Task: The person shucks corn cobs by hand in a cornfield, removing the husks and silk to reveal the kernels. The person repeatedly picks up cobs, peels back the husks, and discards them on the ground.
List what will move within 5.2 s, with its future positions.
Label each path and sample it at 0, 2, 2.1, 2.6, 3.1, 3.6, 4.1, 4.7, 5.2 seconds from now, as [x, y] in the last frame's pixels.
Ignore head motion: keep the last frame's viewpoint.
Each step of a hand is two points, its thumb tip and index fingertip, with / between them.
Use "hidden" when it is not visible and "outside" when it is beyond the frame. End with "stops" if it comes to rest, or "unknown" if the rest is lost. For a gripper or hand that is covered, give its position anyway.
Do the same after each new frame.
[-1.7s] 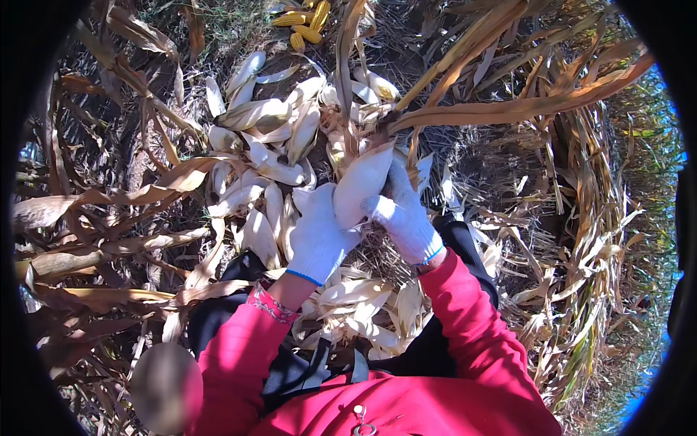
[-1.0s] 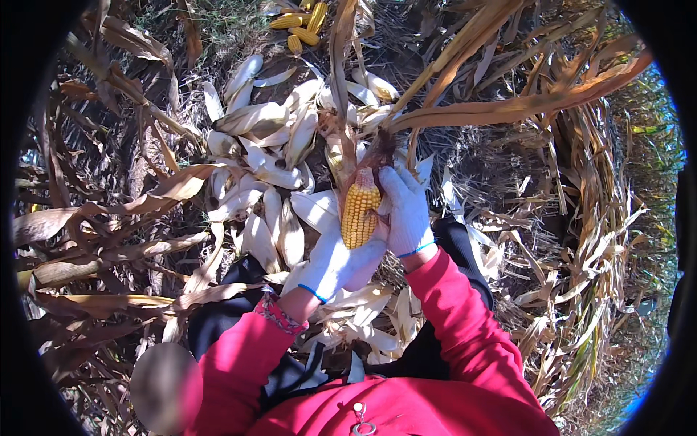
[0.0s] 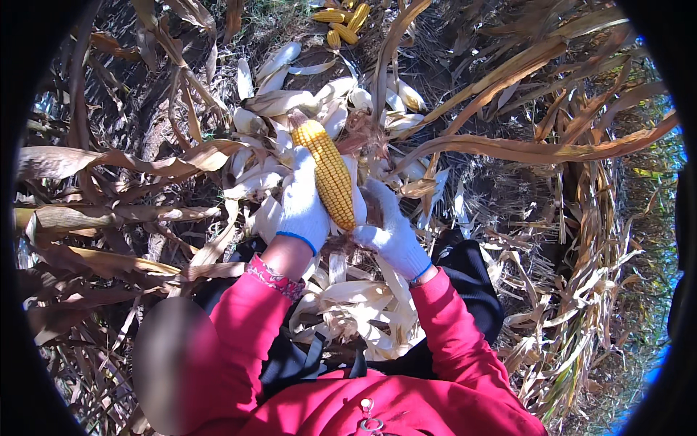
ear of corn: [326, 172] [368, 228] [361, 246] hidden hidden hidden hidden outside outside
ear of corn: hidden [326, 207] [326, 207] [326, 207] [326, 207] [329, 204] [345, 216] [414, 240] [378, 215]
left hand: [303, 156]/[329, 158] [375, 313]/[371, 304] [366, 316]/[360, 311] [371, 269]/[371, 262] [384, 296]/[386, 272] [389, 265]/[383, 253] [356, 216]/[330, 193] [404, 240]/[400, 228] [346, 185]/[357, 188]
right hand: [353, 232]/[370, 183] [358, 219]/[352, 229] [346, 240]/[347, 252] [346, 227]/[335, 178] [370, 278]/[366, 268] [351, 199]/[354, 204] [350, 244]/[359, 216] [407, 192]/[395, 188] [411, 189]/[403, 209]

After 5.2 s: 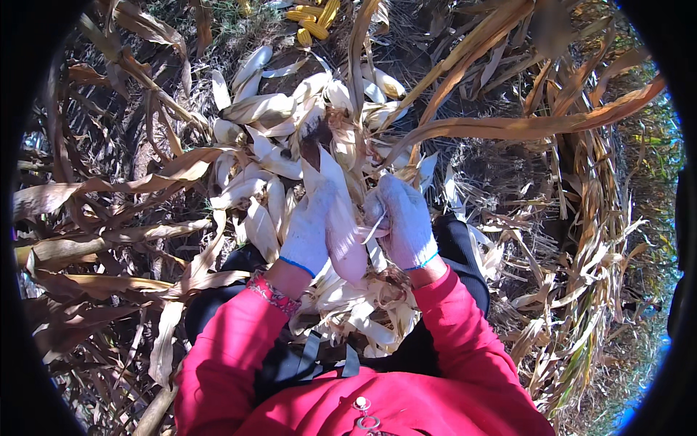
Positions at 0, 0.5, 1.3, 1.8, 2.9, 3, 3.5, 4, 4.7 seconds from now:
ear of corn: [337, 213] [273, 184] [356, 204] [315, 204] [354, 196] [368, 204] [347, 195] [431, 234] [417, 238]
left hand: [319, 183]/[335, 185] [259, 153]/[265, 151] [347, 201]/[352, 198] [321, 181]/[325, 184] [333, 199]/[319, 182] [341, 209]/[330, 189] [307, 159]/[330, 176] [387, 247]/[366, 212] [381, 247]/[374, 218]
right hand: [385, 180]/[379, 202] [348, 275]/[357, 265] [351, 226]/[357, 199] [386, 204]/[380, 219] [315, 273]/[320, 271] [310, 285]/[321, 283] [335, 303]/[330, 285] [372, 203]/[386, 182] [391, 183]/[380, 179]

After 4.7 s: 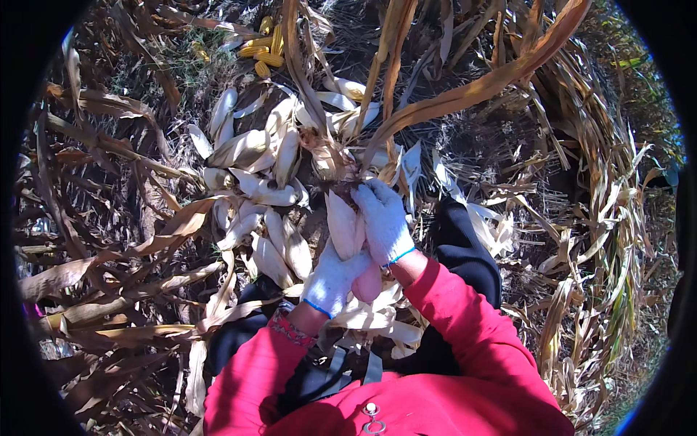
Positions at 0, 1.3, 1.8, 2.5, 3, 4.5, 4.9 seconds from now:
ear of corn: [352, 240] [363, 262] [354, 248] [275, 224] [241, 214] [336, 248] [323, 264]
left hand: [367, 251]/[357, 225] [360, 251]/[373, 240] [362, 252]/[368, 234] [249, 195]/[261, 196] [197, 202]/[219, 197] [362, 258]/[350, 230] [370, 259]/[356, 235]
right hand: [358, 189]/[349, 187] [368, 185]/[348, 203] [388, 171]/[387, 188] [360, 210]/[360, 227] [365, 226]/[363, 226] [414, 153]/[403, 178] [328, 247]/[331, 206]

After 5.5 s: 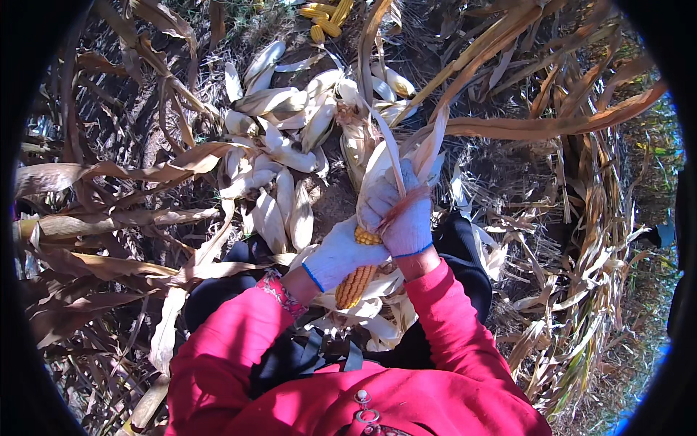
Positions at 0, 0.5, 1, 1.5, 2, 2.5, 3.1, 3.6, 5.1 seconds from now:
ear of corn: [357, 267] [372, 269] [342, 289] [298, 190] [327, 256] [316, 269] [342, 285] [309, 18] [298, 12]
ear of corn: [357, 155] [357, 155] [357, 155] [357, 155] [357, 155] [357, 155] [357, 155] [357, 155] [373, 190]
left hand: [388, 254]/[384, 229] [385, 235]/[381, 206] [381, 276]/[384, 234] [252, 142]/[263, 131] [313, 166]/[326, 170] [289, 161]/[299, 156] [365, 234]/[362, 224] [370, 324]/[372, 300] [386, 220]/[382, 193]
right hand: [404, 162]/[401, 189] [423, 161]/[416, 184] [493, 158]/[488, 176] [360, 301]/[357, 276] [331, 270]/[324, 247] [334, 264]/[300, 265] [348, 263]/[347, 253] [355, 110]/[350, 112] [390, 190]/[398, 156]

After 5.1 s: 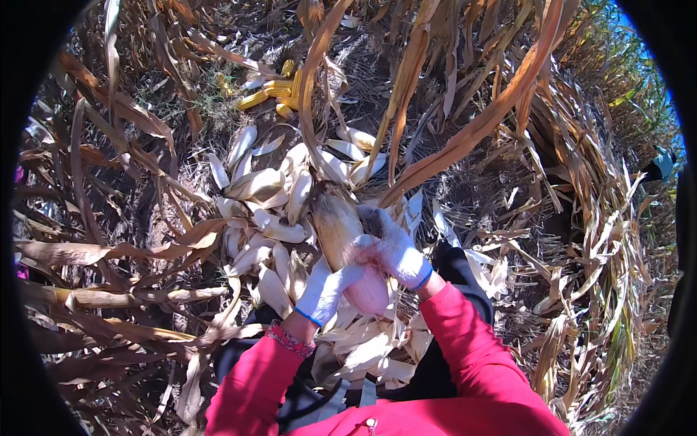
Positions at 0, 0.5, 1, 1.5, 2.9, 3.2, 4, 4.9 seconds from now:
ear of corn: [347, 245] [352, 261] [346, 256] [301, 241] [351, 258] [314, 232] [350, 268] [285, 244]
left hand: [361, 268]/[356, 246] [368, 267]/[354, 253] [367, 271]/[354, 258] [296, 232]/[296, 226] [370, 277]/[345, 234] [312, 231]/[292, 222] [359, 264]/[350, 246] [268, 219]/[266, 214]
right hand: [358, 242]/[361, 210] [355, 226]/[353, 217] [354, 226]/[356, 222] [356, 249]/[356, 251] [331, 312]/[325, 301] [342, 281]/[345, 271] [346, 242]/[349, 224] [339, 291]/[343, 255]

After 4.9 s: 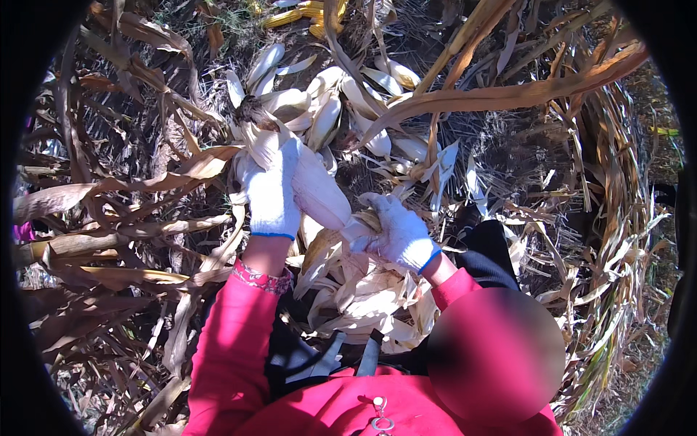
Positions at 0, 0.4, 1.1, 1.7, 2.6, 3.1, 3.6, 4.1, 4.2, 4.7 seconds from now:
ear of corn: [302, 177] [315, 185] [332, 191] [349, 178] [351, 182] [335, 203] [381, 258] [339, 201] [342, 202] [340, 189]
left hand: [285, 145]/[283, 139] [309, 166]/[312, 148] [349, 189]/[338, 172] [341, 191]/[355, 167] [367, 184]/[360, 175] [346, 193]/[348, 193] [378, 271]/[379, 249] [336, 184]/[348, 188] [339, 192]/[355, 194] [347, 204]/[353, 184]
right hand: [355, 239]/[366, 198] [326, 263]/[328, 244] [343, 279]/[347, 278] [340, 292]/[328, 274] [342, 276]/[348, 268] [357, 279]/[371, 249] [363, 310]/[356, 299] [412, 233]/[414, 220] [431, 221]/[431, 208] [523, 240]/[534, 215]

